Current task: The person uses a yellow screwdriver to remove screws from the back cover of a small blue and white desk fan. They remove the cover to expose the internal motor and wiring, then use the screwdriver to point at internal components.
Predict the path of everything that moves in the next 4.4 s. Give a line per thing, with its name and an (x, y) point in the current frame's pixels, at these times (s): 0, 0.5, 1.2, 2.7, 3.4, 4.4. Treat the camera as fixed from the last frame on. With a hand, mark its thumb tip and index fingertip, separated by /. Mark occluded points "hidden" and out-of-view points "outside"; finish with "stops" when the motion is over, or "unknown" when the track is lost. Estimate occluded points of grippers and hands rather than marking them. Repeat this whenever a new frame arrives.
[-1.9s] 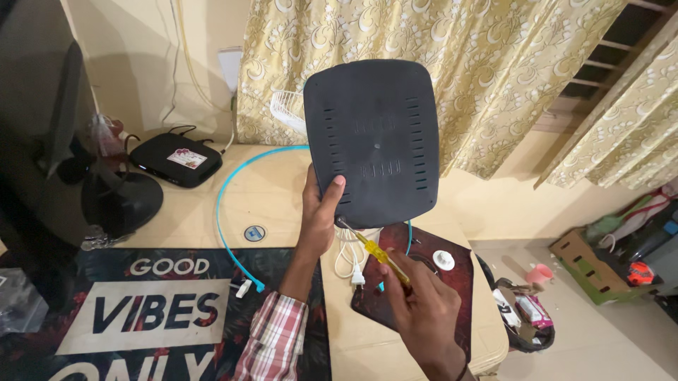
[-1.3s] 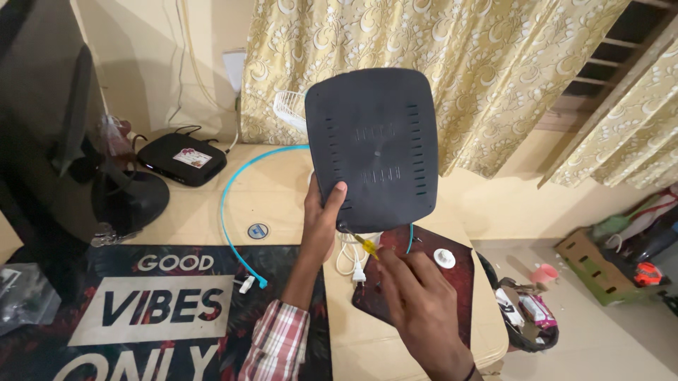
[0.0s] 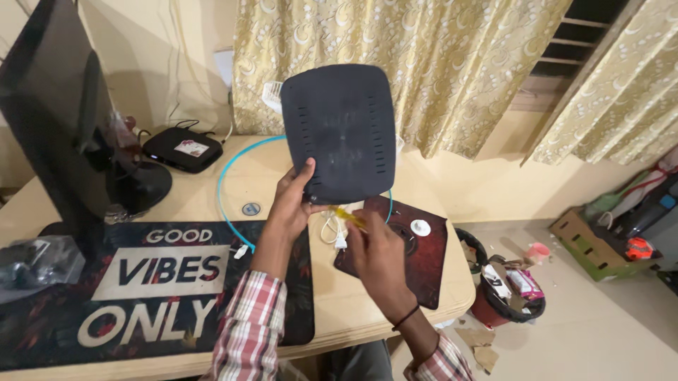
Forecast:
yellow screwdriver: (349, 217) (354, 218) (363, 227) (345, 218) (350, 212) (354, 216)
left hand: (310, 161)/(320, 159) (300, 176)/(311, 165) (302, 187)/(309, 172) (307, 190)/(310, 173) (311, 189)/(315, 169) (315, 188)/(321, 169)
right hand: (351, 223)/(356, 214) (363, 230)/(367, 215) (374, 238)/(376, 227) (346, 226)/(352, 215) (370, 232)/(359, 207) (361, 226)/(357, 211)

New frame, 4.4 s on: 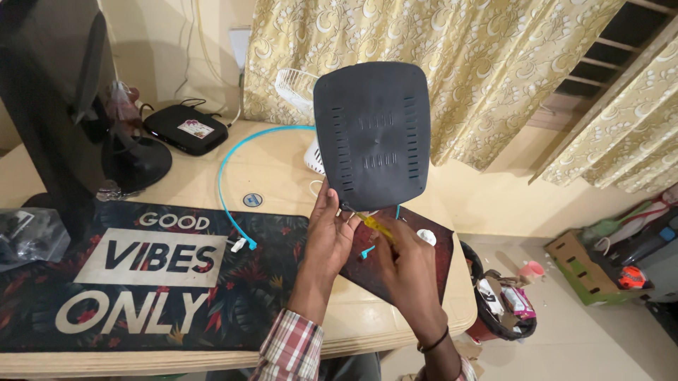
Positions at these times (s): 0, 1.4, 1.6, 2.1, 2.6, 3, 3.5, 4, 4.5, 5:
right hand: (379, 236)/(376, 220) (381, 235)/(371, 209) (372, 226)/(375, 217) (380, 225)/(378, 208) (378, 232)/(371, 208) (370, 240)/(362, 210) (378, 233)/(372, 211) (372, 226)/(373, 216) (377, 221)/(373, 210) (363, 238)/(355, 213)

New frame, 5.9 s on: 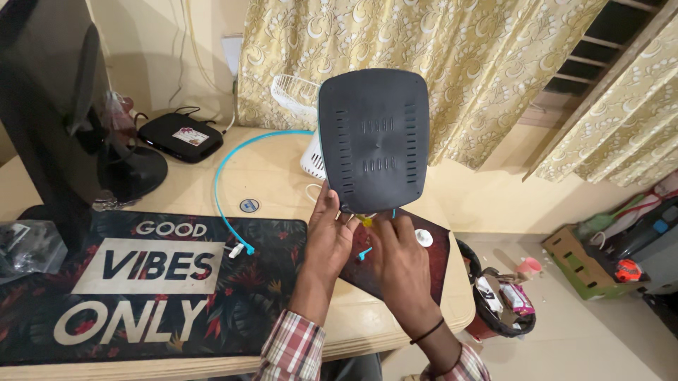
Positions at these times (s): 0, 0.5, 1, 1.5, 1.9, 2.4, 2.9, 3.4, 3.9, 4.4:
yellow screwdriver: (368, 221) (369, 225) (369, 229) (367, 220) (380, 225) (377, 222) (381, 224) (375, 223) (365, 224) (373, 222)
right hand: (370, 234)/(374, 220) (372, 248)/(367, 234) (375, 244)/(377, 231) (377, 247)/(369, 213) (379, 247)/(368, 211) (374, 242)/(367, 210) (377, 244)/(369, 218) (376, 249)/(366, 213) (367, 254)/(362, 233) (381, 241)/(385, 217)

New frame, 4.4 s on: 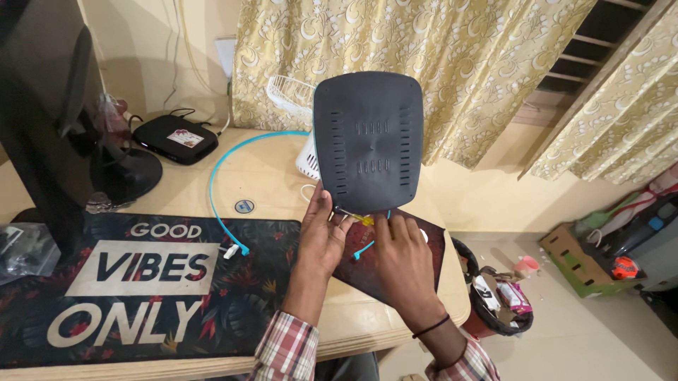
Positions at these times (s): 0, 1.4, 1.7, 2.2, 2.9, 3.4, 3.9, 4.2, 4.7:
right hand: (377, 240)/(379, 216) (373, 254)/(358, 228) (366, 250)/(355, 233) (375, 229)/(367, 218) (374, 241)/(367, 211) (377, 248)/(362, 221) (380, 241)/(374, 213) (378, 247)/(368, 212) (370, 249)/(359, 227)

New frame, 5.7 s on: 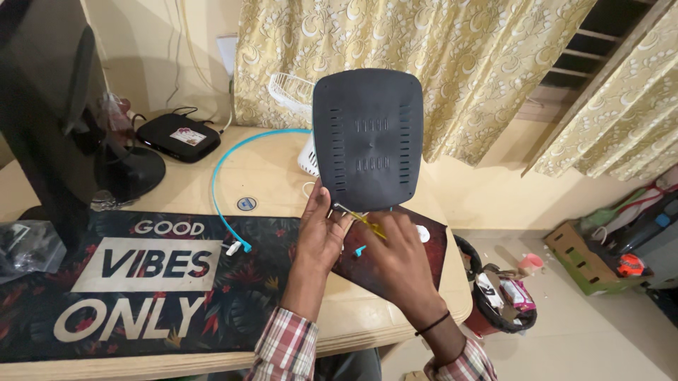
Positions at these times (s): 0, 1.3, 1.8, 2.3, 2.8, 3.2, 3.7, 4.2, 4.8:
small desk fan with black base: (368, 140) (362, 135) stops
yellow screwdriver: (369, 223) (436, 230) (405, 238) (398, 244) (395, 253) stops
right hand: (364, 251)/(359, 225) (428, 240)/(439, 224) (410, 247)/(413, 244) (405, 236)/(415, 231) (332, 202)/(344, 191) (334, 207)/(339, 195) (337, 207)/(334, 186) (334, 203)/(346, 189) (335, 206)/(333, 191)

